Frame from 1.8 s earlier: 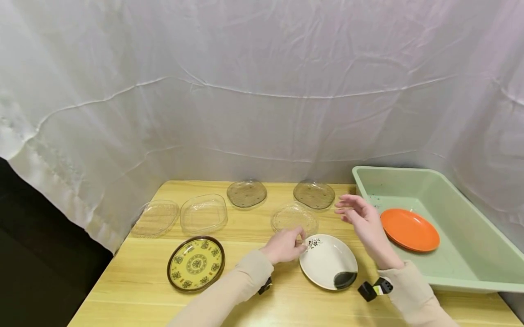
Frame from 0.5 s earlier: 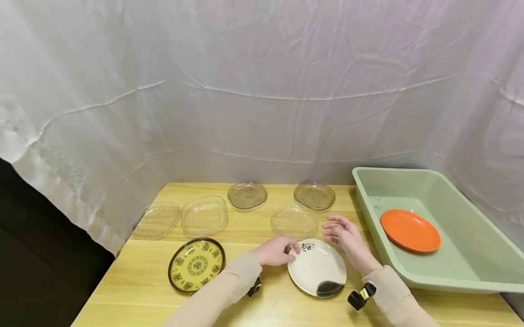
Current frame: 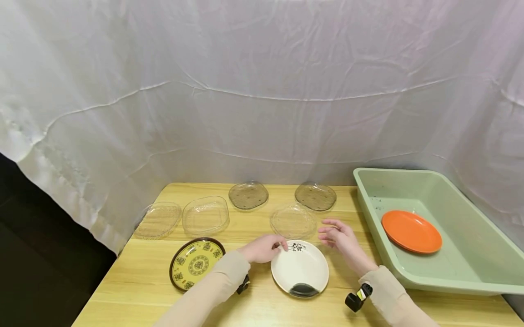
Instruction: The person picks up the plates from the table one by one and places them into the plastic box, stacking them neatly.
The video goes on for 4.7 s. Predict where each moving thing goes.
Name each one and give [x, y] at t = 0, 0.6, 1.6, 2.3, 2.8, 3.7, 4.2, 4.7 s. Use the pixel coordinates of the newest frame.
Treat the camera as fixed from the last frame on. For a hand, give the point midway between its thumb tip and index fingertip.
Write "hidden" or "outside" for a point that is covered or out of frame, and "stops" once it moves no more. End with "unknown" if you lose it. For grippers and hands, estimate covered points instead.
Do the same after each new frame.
white plate with black floral pattern: [300, 268] [296, 268] [285, 267] [288, 243] [293, 224] [301, 215] [304, 219] [304, 221]
left hand: [286, 252] [284, 248] [280, 240] [276, 222] [274, 208] [279, 204] stops
right hand: [326, 227] [322, 230] [319, 233] [318, 226] [320, 214] [322, 208] [324, 214] [324, 217]

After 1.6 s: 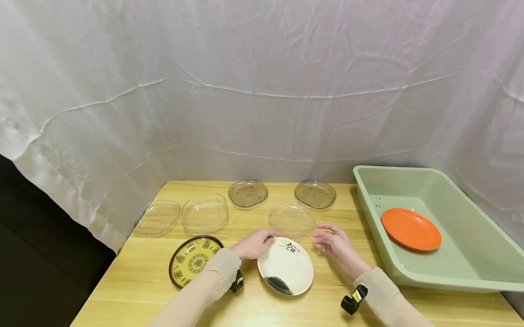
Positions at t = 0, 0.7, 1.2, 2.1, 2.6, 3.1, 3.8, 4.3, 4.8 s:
white plate with black floral pattern: [285, 265] [288, 241] [293, 222] [301, 213] [303, 217] [304, 219] [312, 214] [321, 208] [337, 199]
left hand: [280, 238] [275, 220] [273, 206] [279, 202] [280, 204] [282, 205] [280, 203] [288, 205] [305, 206]
right hand: [319, 231] [318, 224] [320, 212] [322, 206] [323, 212] [323, 215] [334, 211] [344, 207] [362, 196]

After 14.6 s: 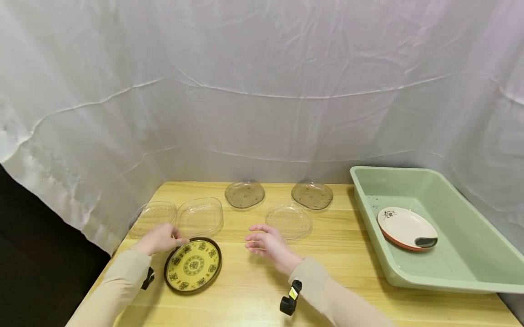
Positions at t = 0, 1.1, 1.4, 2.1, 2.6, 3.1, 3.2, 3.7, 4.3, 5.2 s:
yellow patterned plate with brown rim: [193, 264] [201, 267] [214, 267] [237, 262] [260, 251] [277, 234] [280, 231] [291, 218] [298, 215] [301, 221]
left hand: [185, 244] [192, 256] [203, 256] [230, 247] [251, 238] [265, 222] [267, 219] [274, 209] [281, 207] [284, 208]
right hand: [251, 234] [248, 243] [250, 243] [271, 228] [299, 218] [315, 215] [317, 215] [316, 212] [319, 208] [322, 213]

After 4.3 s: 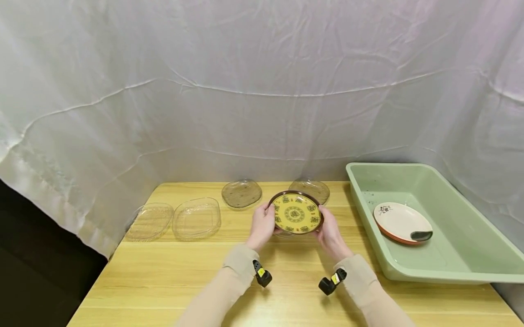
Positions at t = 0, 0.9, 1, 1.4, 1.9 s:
yellow patterned plate with brown rim: [295, 213] [298, 218] [299, 218] [302, 217] [307, 212]
right hand: [316, 205] [319, 211] [320, 211] [321, 212] [326, 209]

